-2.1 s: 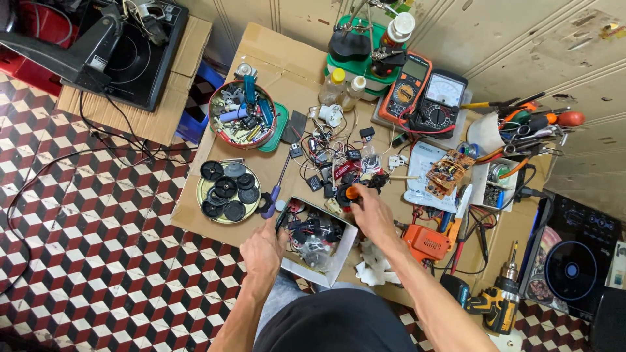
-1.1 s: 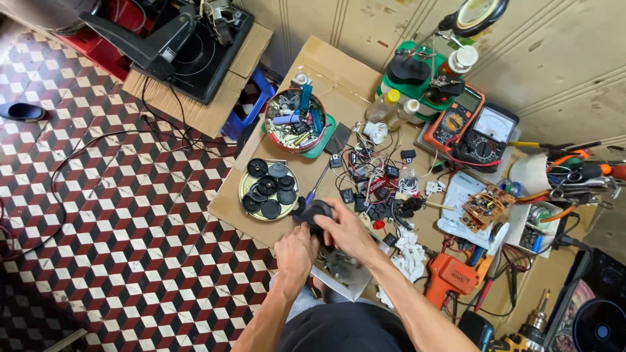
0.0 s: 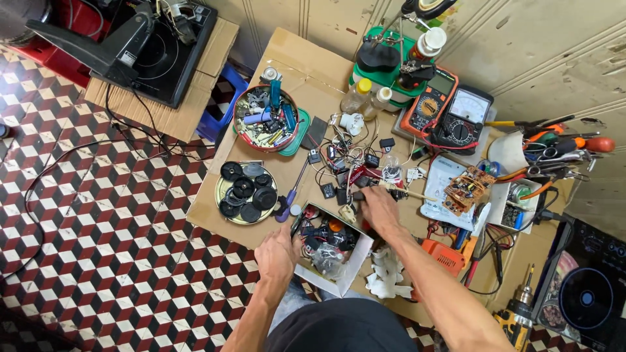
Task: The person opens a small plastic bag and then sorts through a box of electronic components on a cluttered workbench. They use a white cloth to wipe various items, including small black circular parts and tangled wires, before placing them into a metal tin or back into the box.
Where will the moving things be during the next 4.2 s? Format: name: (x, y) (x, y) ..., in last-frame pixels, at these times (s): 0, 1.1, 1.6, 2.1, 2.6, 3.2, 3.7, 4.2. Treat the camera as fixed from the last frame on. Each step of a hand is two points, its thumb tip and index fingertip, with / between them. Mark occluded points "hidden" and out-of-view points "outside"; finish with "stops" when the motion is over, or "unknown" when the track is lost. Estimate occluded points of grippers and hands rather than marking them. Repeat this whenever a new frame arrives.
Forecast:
black plastic disc: (359, 196) (242, 194) stops
cream plastic part: (346, 212) (346, 212) (346, 212) (346, 212) (346, 212) (323, 211) (344, 212) (315, 203)
small black component: hidden hidden hidden (388, 197) (409, 198) hidden hidden hidden
right hand: (364, 204)/(363, 191) (244, 197)/(245, 183) (325, 200)/(326, 185) (384, 204)/(393, 179) (409, 203)/(405, 190) (348, 225)/(334, 223) (346, 237)/(342, 225) (317, 218)/(326, 218)

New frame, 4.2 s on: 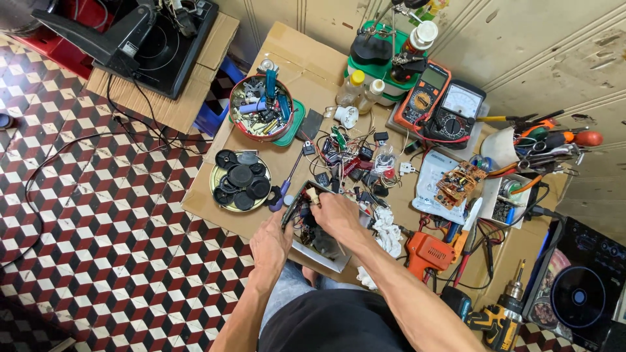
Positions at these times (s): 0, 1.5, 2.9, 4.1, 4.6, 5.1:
white wire with green circuit board: (337, 142) (400, 168) (369, 156) (324, 203) (361, 228) (348, 256)
left hand: (291, 224)/(285, 207) (347, 170)/(344, 163) (340, 112)/(350, 117) (335, 153)/(315, 191) (370, 295)/(344, 285) (331, 227)/(332, 221)
right hand: (312, 206)/(322, 207) (515, 193)/(508, 175) (404, 198)/(401, 190) (367, 196)/(346, 188) (383, 215)/(373, 206) (365, 224)/(354, 222)

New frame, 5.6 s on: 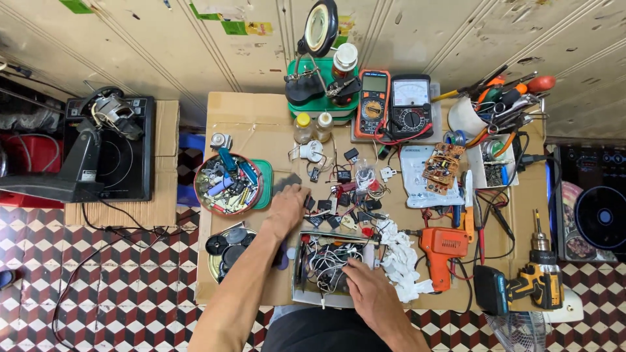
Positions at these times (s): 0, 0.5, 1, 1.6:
black capacitors with wires: (311, 203) (303, 193) (336, 258) hidden
left hand: (303, 206)/(308, 192) (297, 203)/(300, 188) (332, 272)/(335, 248) (317, 185)/(319, 163)
right hand: (348, 283)/(346, 267) (368, 256)/(367, 246) (356, 251)/(352, 241) (375, 251)/(374, 242)

